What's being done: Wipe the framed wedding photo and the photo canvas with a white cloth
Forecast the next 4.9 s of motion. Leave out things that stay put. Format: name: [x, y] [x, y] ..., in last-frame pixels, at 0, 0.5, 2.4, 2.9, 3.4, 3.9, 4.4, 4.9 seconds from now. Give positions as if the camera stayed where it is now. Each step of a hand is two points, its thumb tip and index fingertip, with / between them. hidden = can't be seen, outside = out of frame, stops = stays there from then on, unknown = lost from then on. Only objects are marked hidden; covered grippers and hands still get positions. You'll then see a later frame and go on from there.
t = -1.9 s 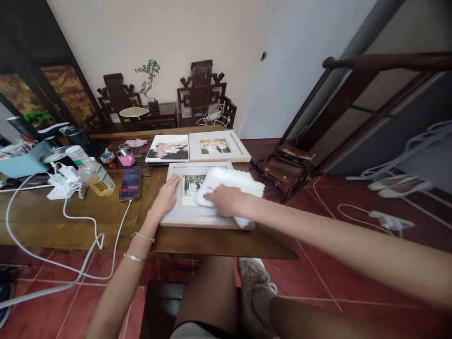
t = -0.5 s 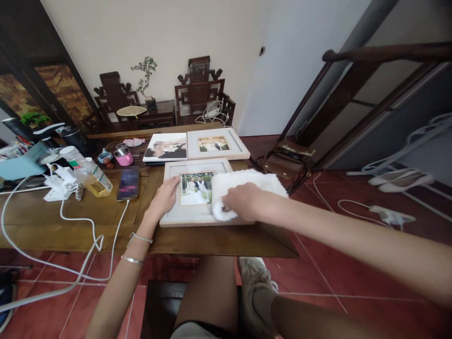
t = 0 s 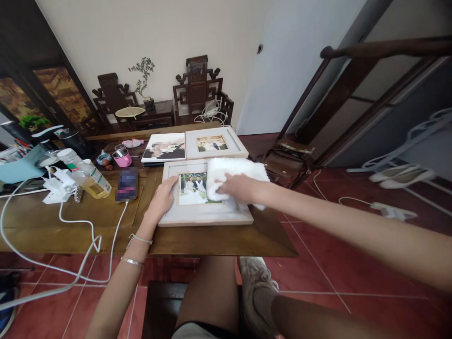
white cloth: [237, 179] [225, 167] [229, 216] [232, 219] stops
white-framed wedding photo: [201, 188] [201, 188] [134, 155] [197, 117] [211, 133] [211, 136] stops
left hand: [168, 191]/[180, 177] [168, 193]/[180, 179] [101, 183]/[97, 174] [167, 124]/[168, 128] [191, 140]/[184, 142] [190, 143]/[185, 144] [192, 143]/[187, 144] [161, 151]/[145, 152]
right hand: [238, 193]/[218, 195] [222, 181]/[206, 173] [236, 239]/[218, 240] [230, 120]/[231, 128] [234, 135]/[239, 136] [236, 139]/[241, 139] [237, 140]/[244, 139] [226, 239]/[213, 229]

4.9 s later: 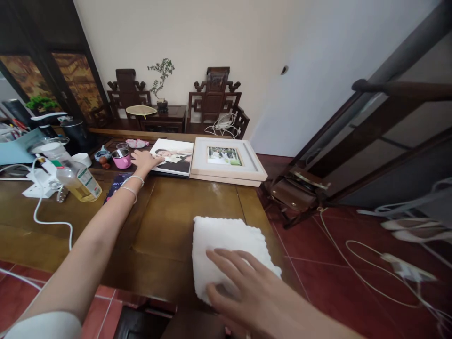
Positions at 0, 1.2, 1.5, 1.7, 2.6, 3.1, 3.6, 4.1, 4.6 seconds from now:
white cloth: [232, 258] [274, 229] [287, 216] [282, 214] [252, 193] [233, 210] [240, 196] [226, 213] [228, 208]
bride and groom photo canvas: [169, 156] [118, 223] [138, 268] [161, 271] [202, 240] [199, 249] stops
left hand: [164, 159]/[147, 156] [87, 195]/[90, 203] [113, 218]/[116, 222] [139, 216]/[138, 222] [189, 199]/[179, 196] [180, 226]/[170, 200] [172, 232]/[169, 212] [174, 236]/[176, 211] [171, 228]/[172, 208]
right hand: [225, 300]/[209, 282] [295, 206]/[290, 202] [291, 190]/[282, 183] [286, 208]/[270, 188] [262, 210]/[237, 205] [251, 232]/[220, 218] [251, 218]/[222, 207] [238, 242]/[207, 232] [239, 235]/[210, 222]

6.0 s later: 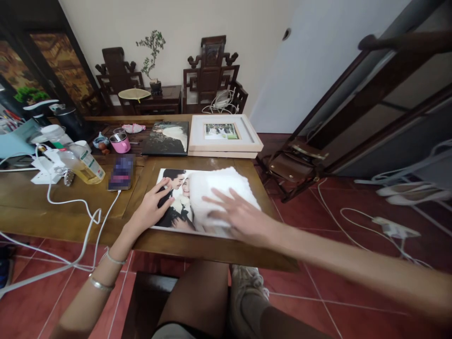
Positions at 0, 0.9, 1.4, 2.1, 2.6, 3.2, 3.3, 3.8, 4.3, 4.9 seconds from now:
white cloth: [222, 199] [221, 186] [231, 214] [225, 190] [217, 179] [217, 211] [215, 190] [220, 204] [215, 168] [202, 210]
left hand: [174, 199]/[176, 186] [172, 196]/[173, 183] [169, 194]/[170, 179] [170, 195]/[172, 180] [171, 191]/[173, 180] [170, 191]/[172, 179] [170, 191]/[173, 179] [171, 191]/[172, 179] [171, 191]/[173, 179] [167, 189]/[172, 178]
right hand: [234, 224]/[207, 218] [232, 207]/[205, 202] [238, 249]/[203, 233] [230, 213]/[205, 203] [228, 198]/[202, 192] [229, 240]/[197, 232] [226, 213]/[199, 207] [227, 234]/[198, 222] [221, 184]/[201, 178] [207, 238]/[183, 232]

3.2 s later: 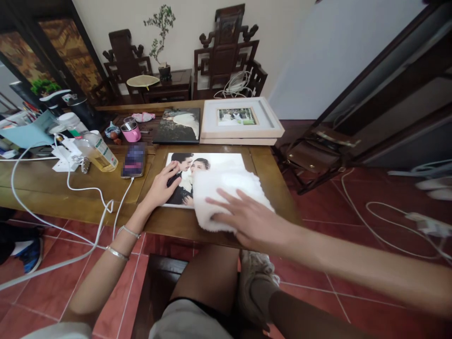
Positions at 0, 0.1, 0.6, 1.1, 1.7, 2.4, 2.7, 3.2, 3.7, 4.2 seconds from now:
white cloth: [230, 198] [228, 177] [234, 191] [228, 155] [214, 197] [210, 206] [222, 164] [204, 196] [202, 150] [221, 159]
left hand: [182, 178]/[183, 166] [182, 178]/[184, 167] [182, 178]/[183, 166] [182, 178]/[184, 166] [178, 176]/[183, 166] [177, 176]/[184, 166] [178, 175]/[183, 165] [165, 168]/[174, 158] [182, 178]/[185, 170] [180, 176]/[185, 169]
right hand: [242, 226]/[209, 218] [239, 200]/[210, 194] [240, 220]/[210, 209] [235, 171]/[213, 165] [219, 224]/[195, 217] [213, 235]/[187, 229] [219, 186]/[200, 178] [203, 219]/[179, 220] [193, 162]/[180, 159] [221, 169]/[201, 166]

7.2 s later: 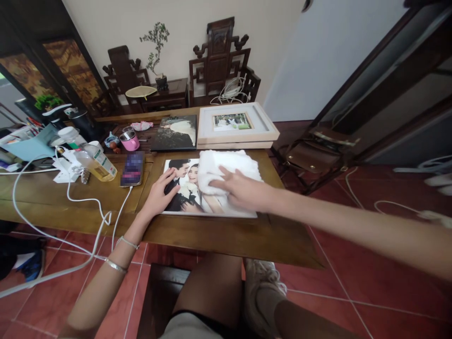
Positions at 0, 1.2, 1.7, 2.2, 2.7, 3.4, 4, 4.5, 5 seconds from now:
white cloth: [228, 172] [220, 211] [211, 157] [215, 209] [208, 158] [219, 184] [179, 160] [234, 163] [223, 194]
right hand: [236, 193]/[208, 186] [233, 242]/[200, 235] [214, 171]/[196, 168] [220, 237]/[189, 229] [201, 174]/[188, 168] [222, 205]/[199, 205] [178, 170]/[164, 171] [240, 174]/[217, 169] [234, 219]/[205, 217]

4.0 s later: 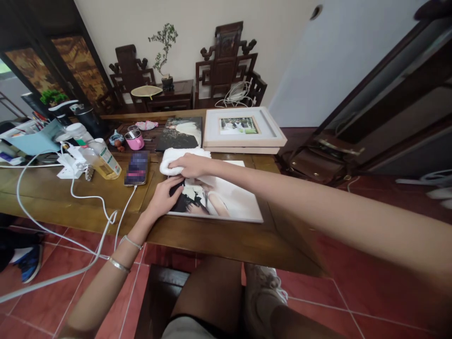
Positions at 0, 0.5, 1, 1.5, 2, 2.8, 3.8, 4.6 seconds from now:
white cloth: [186, 161] [241, 167] [230, 197] [242, 165] [243, 194] hidden [228, 204] [224, 215]
right hand: [184, 171]/[169, 171] [247, 178]/[223, 172] [241, 224]/[210, 220] [251, 178]/[225, 174] [263, 214]/[229, 215] unknown

